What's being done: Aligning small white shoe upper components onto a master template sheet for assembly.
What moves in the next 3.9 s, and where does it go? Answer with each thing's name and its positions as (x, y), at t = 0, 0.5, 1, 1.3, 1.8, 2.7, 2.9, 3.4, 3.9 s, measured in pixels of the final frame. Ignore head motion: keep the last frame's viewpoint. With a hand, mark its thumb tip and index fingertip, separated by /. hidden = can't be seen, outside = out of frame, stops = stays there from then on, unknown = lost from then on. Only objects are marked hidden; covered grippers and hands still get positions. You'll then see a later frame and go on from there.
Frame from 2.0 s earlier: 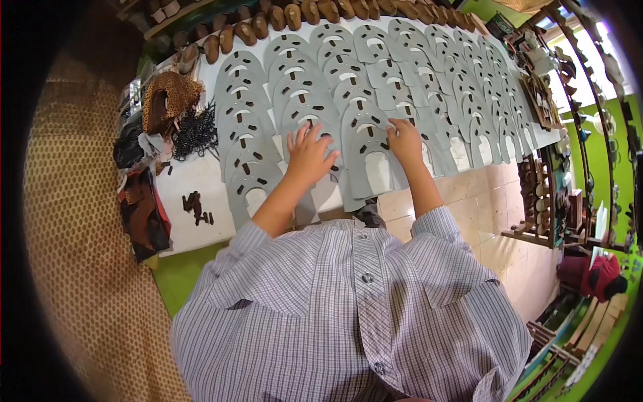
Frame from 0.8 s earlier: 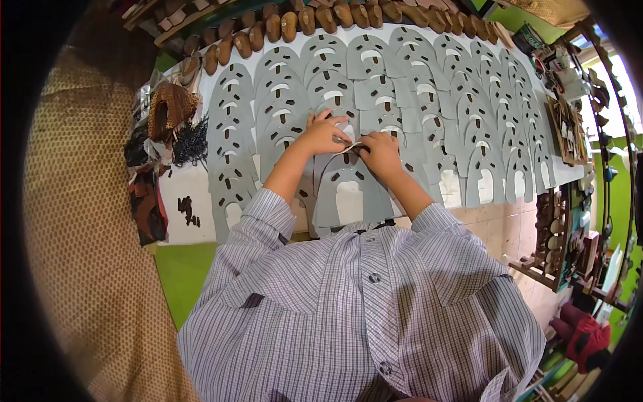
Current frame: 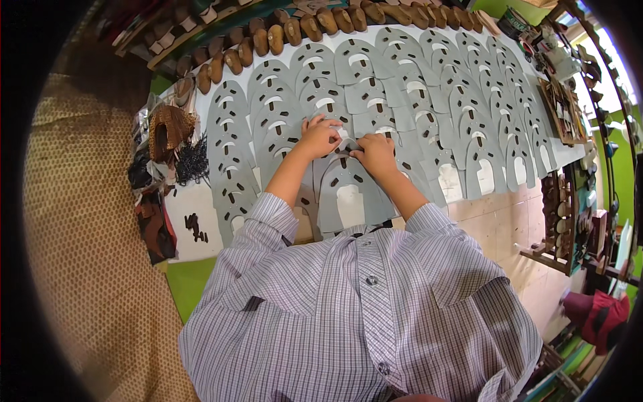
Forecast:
left hand: (337, 145)/(336, 145) (344, 150)/(336, 144) (341, 149)/(337, 127) (353, 162)/(351, 135) (375, 185)/(371, 156) (381, 192)/(374, 165) stops
right hand: (353, 155)/(358, 148) (351, 155)/(357, 148) (352, 155)/(356, 143) (397, 157)/(397, 147) (404, 172)/(406, 162) (427, 166)/(434, 150) (431, 160)/(439, 144) (443, 161)/(447, 146) (433, 146)/(440, 131)

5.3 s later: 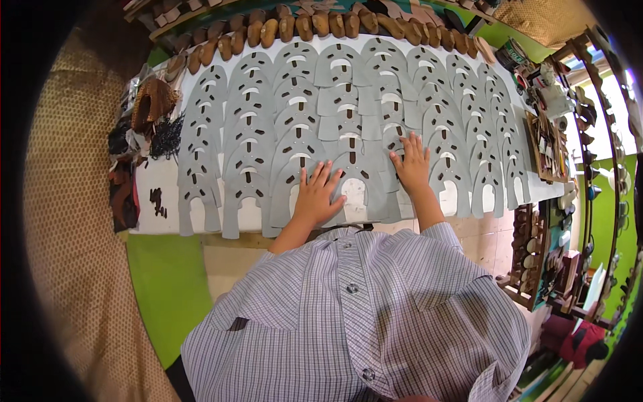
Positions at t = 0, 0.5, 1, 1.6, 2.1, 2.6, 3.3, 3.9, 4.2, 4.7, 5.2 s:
left hand: (343, 198)/(339, 172) (318, 209)/(315, 190) (284, 202)/(272, 176) (262, 156)/(252, 132) (262, 104)/(256, 93) (260, 96)/(259, 97) (265, 111)/(268, 107) (263, 108)/(262, 107) (263, 106)/(263, 106) (264, 106)/(264, 103) (260, 120)/(260, 102)
right hand: (392, 154)/(403, 138) (354, 181)/(360, 159) (303, 194)/(306, 167) (313, 196)/(324, 167) (263, 131)/(272, 106) (260, 127)/(270, 106) stops

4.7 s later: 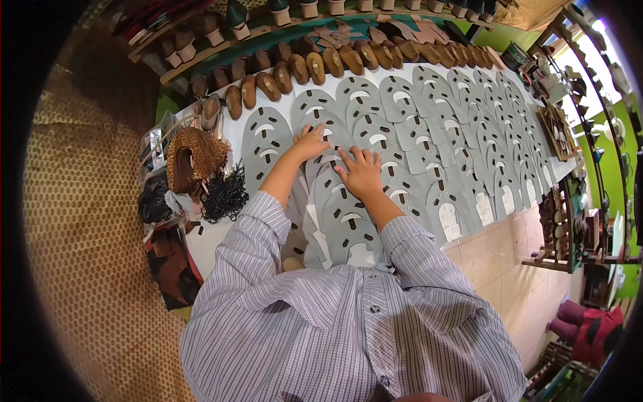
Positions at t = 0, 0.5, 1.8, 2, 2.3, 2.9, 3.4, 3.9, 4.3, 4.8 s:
left hand: (332, 147)/(326, 143) (334, 162)/(330, 143) (355, 240)/(344, 207) (348, 233)/(336, 204) (341, 243)/(326, 245) (340, 238)/(330, 223) (354, 258)/(341, 231) (354, 271)/(340, 242) (348, 226)/(335, 203) (349, 225)/(337, 204)
right hand: (338, 169)/(342, 149) (339, 169)/(343, 149) (366, 224)/(369, 206) (368, 240)/(371, 221) (366, 242)/(373, 223) (368, 228)/(371, 212) (356, 253)/(353, 232) (353, 230)/(354, 208) (352, 226)/(357, 201) (353, 227)/(358, 204)

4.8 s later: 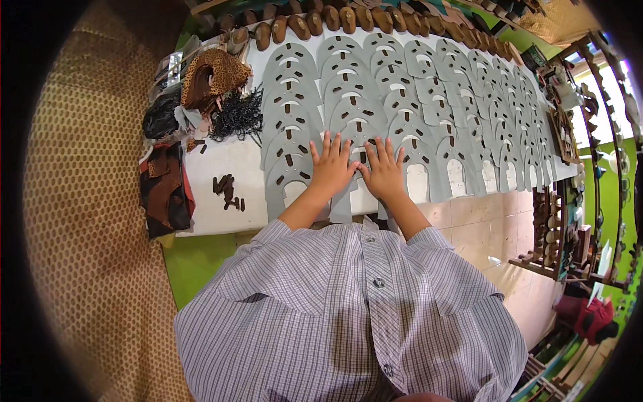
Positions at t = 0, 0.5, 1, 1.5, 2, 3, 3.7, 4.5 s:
left hand: (356, 164)/(347, 142) (350, 134)/(339, 112) (343, 109)/(331, 88) (343, 108)/(334, 87) (348, 113)/(335, 93) (297, 123)/(280, 105) (298, 87)/(282, 74) (291, 79)/(293, 77)
right hand: (360, 166)/(369, 143) (361, 166)/(370, 144) (359, 167)/(369, 145) (360, 167)/(369, 145) (363, 168)/(370, 147) (301, 118)/(304, 98) (302, 96)/(307, 78) (300, 96)/(303, 80)

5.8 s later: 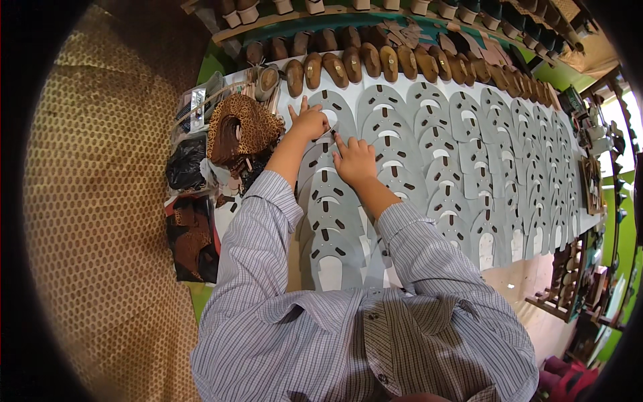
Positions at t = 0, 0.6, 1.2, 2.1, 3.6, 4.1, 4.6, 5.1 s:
left hand: (324, 131)/(325, 130) (328, 131)/(323, 123) (344, 168)/(330, 149) (348, 185)/(332, 160) (392, 233)/(387, 207) (381, 142)/(375, 129) (380, 133)/(370, 107) (379, 124)/(369, 113)
right hand: (336, 154)/(337, 135) (335, 155)/(336, 135) (337, 154)/(339, 135) (365, 163)/(366, 147) (446, 211)/(452, 197) (393, 143)/(396, 125) stops

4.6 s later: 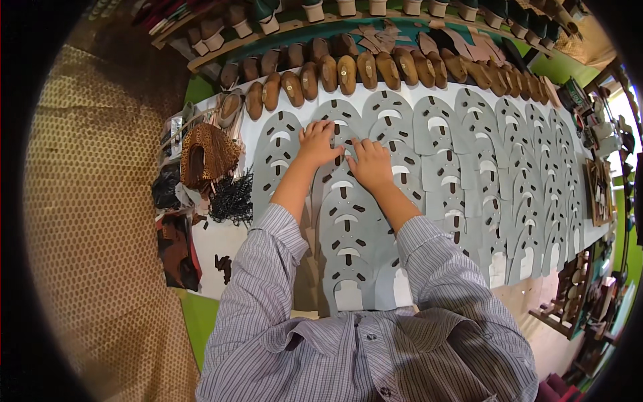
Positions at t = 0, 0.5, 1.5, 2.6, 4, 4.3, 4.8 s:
left hand: (341, 150)/(331, 123) (342, 140)/(332, 129) (349, 155)/(348, 142) (381, 272)/(376, 245) (398, 305)/(393, 276) (439, 295)/(438, 270) (476, 274)/(474, 249)
right hand: (349, 159)/(354, 141) (349, 159)/(353, 142) (352, 158)/(354, 145) (395, 186)/(408, 160) (428, 273)/(437, 252) (472, 277)/(471, 269) (515, 253)/(514, 249)

